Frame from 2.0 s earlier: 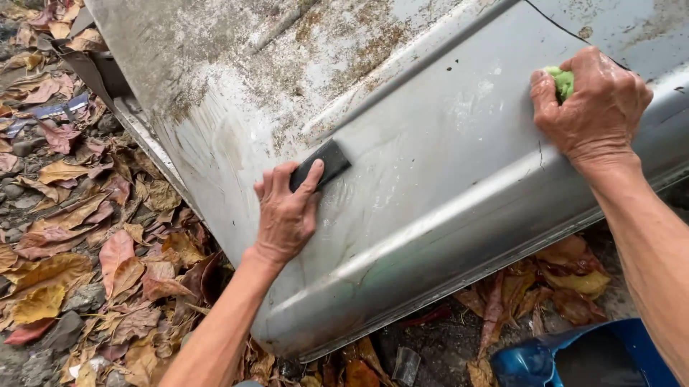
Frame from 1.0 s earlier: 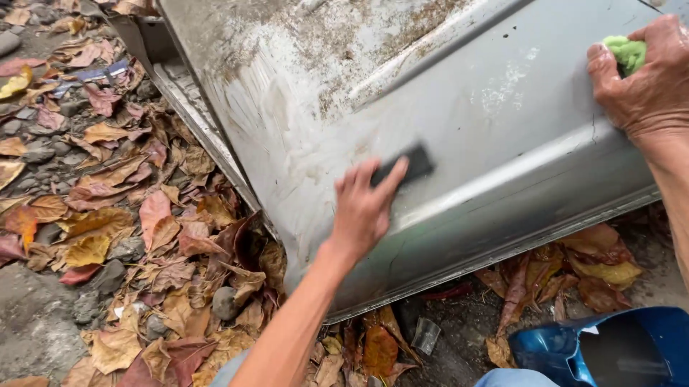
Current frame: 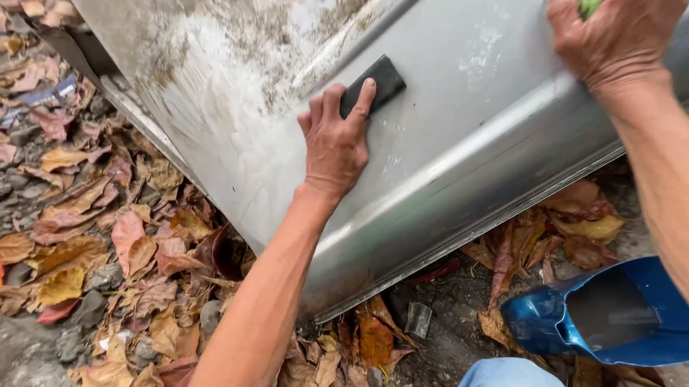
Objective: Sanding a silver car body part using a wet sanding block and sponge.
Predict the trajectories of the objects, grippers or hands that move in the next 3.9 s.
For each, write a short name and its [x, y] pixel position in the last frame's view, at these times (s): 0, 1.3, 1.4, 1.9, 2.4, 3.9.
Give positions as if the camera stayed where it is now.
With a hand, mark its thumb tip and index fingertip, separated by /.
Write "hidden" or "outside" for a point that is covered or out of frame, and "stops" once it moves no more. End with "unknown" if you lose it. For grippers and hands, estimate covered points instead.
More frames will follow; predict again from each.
black sanding block: [371, 88] [389, 169] [403, 142] [471, 70] [450, 95] outside
green sponge: hidden [409, 189] [388, 179] [383, 173] [374, 171] [376, 172]
left hand: [362, 118]/[373, 86] [401, 186]/[369, 146] [400, 188]/[355, 139] [381, 186]/[375, 173] [370, 185]/[361, 170] [370, 192]/[361, 171]

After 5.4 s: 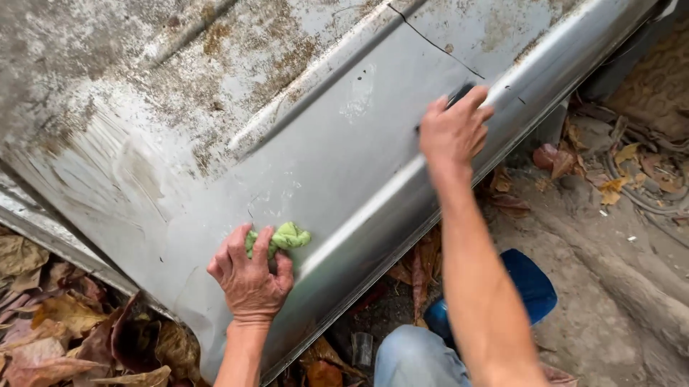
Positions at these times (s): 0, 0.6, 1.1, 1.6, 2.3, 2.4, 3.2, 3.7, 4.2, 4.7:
black sanding block: [450, 105] [415, 146] [394, 66] [362, 128] [234, 242] [165, 191] [63, 162] [38, 159] [2, 177] [5, 189]
green sponge: [280, 239] [282, 241] [269, 253] [245, 287] [249, 297] [251, 295] [251, 299] [255, 298] stops
left hand: [281, 256]/[273, 229] [280, 256]/[273, 228] [283, 264]/[261, 240] [238, 290]/[231, 282] [242, 301]/[235, 289] [246, 301]/[235, 290] [251, 301]/[235, 297] [254, 300]/[236, 297] stops
right hand: [440, 107]/[462, 106] [409, 141]/[435, 133] [384, 94]/[392, 67] [355, 157]/[345, 129] [244, 258]/[224, 242] [177, 205]/[153, 191] [106, 181]/[71, 171] [71, 177]/[45, 173] [28, 183]/[10, 184] [22, 192]/[17, 194]

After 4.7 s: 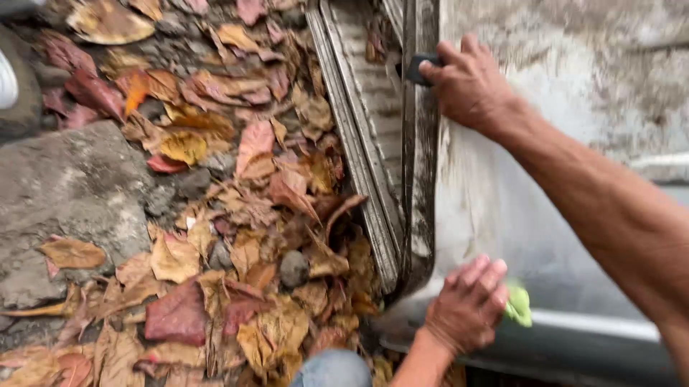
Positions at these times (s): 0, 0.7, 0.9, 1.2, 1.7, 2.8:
black sanding block: [426, 69] [524, 225] outside [562, 122] [584, 91] [543, 161]
green sponge: [517, 304] [481, 303] [488, 305] [492, 298] [500, 280] [523, 241]
left hand: [504, 299]/[501, 286] [473, 298]/[480, 280] [476, 302]/[486, 281] [482, 300]/[490, 284] [493, 280]/[495, 264] [511, 250]/[516, 226]
right hand: [434, 79]/[424, 77] [531, 234]/[527, 210] [675, 288]/[677, 262] [549, 150]/[562, 127] [559, 119]/[581, 91] [560, 173]/[543, 147]

